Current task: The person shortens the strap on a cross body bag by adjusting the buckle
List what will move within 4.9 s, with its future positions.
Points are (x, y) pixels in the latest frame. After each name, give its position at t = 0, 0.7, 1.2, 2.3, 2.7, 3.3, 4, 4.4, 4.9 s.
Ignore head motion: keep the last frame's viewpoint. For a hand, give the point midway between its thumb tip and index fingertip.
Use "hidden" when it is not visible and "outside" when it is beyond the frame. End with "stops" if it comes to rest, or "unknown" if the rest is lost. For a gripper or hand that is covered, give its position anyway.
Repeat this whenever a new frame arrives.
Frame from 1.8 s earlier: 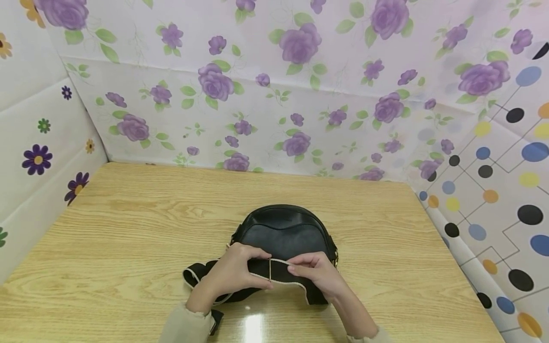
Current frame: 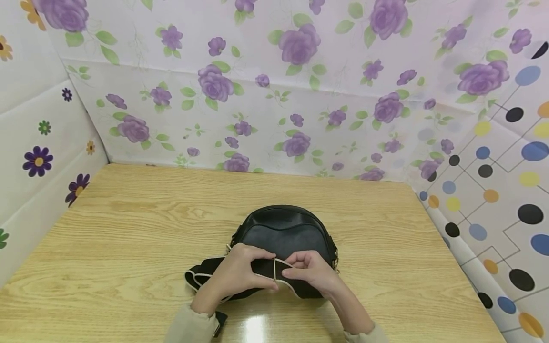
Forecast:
right hand: (279, 269) (289, 271) (288, 268) (284, 265) (279, 265) (282, 266) (298, 274) (302, 269) (300, 267)

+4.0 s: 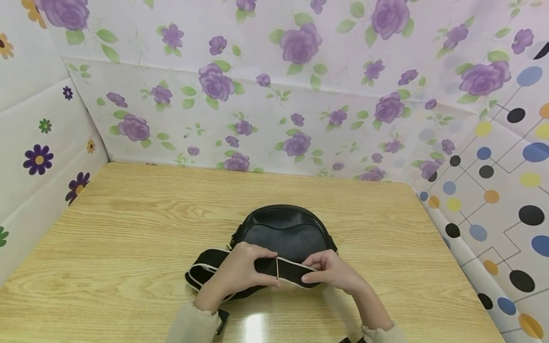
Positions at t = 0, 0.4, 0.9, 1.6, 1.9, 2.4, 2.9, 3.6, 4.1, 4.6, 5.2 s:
left hand: (277, 266) (276, 268) (277, 267) (278, 268) (280, 268) (287, 271) (289, 270) (283, 264) (277, 264) (281, 267) (284, 270)
right hand: (298, 274) (302, 269) (300, 266) (291, 266) (289, 262) (289, 262) (287, 259) (296, 265) (290, 263) (285, 263) (285, 265)

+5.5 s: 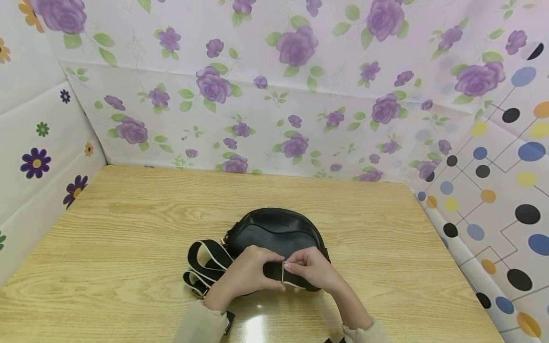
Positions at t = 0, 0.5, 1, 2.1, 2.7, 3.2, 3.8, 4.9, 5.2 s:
right hand: (281, 267) (289, 270) (295, 272) (288, 272) (301, 272) (299, 271) (296, 270) (288, 285) (287, 283)

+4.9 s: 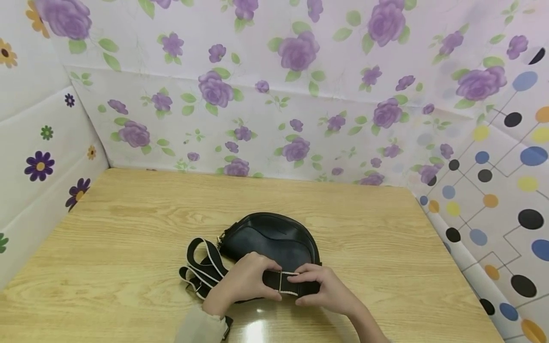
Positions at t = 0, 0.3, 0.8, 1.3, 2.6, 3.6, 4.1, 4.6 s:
left hand: (279, 281) (283, 281) (288, 283) (287, 283) (275, 273) (264, 269) (272, 275) (269, 274)
right hand: (289, 289) (288, 287) (285, 282) (289, 283) (282, 280) (284, 272) stops

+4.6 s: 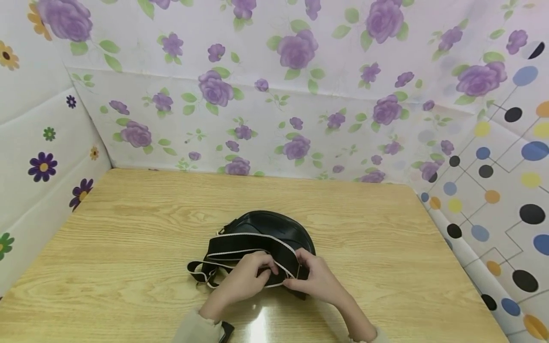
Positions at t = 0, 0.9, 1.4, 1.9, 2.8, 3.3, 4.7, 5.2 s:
left hand: (270, 271) (272, 277) (265, 276) (251, 273) (220, 272) (205, 272) (211, 272) (256, 276)
right hand: (282, 270) (283, 275) (285, 273) (287, 270) (293, 268) (296, 268) stops

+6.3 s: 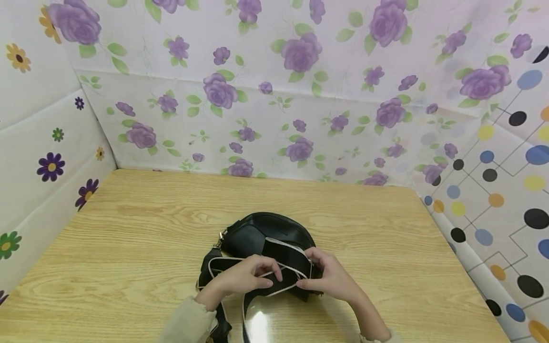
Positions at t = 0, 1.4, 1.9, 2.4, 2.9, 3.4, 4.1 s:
left hand: (274, 280) (263, 280) (248, 279) (230, 276) (212, 273) (202, 273) (183, 271)

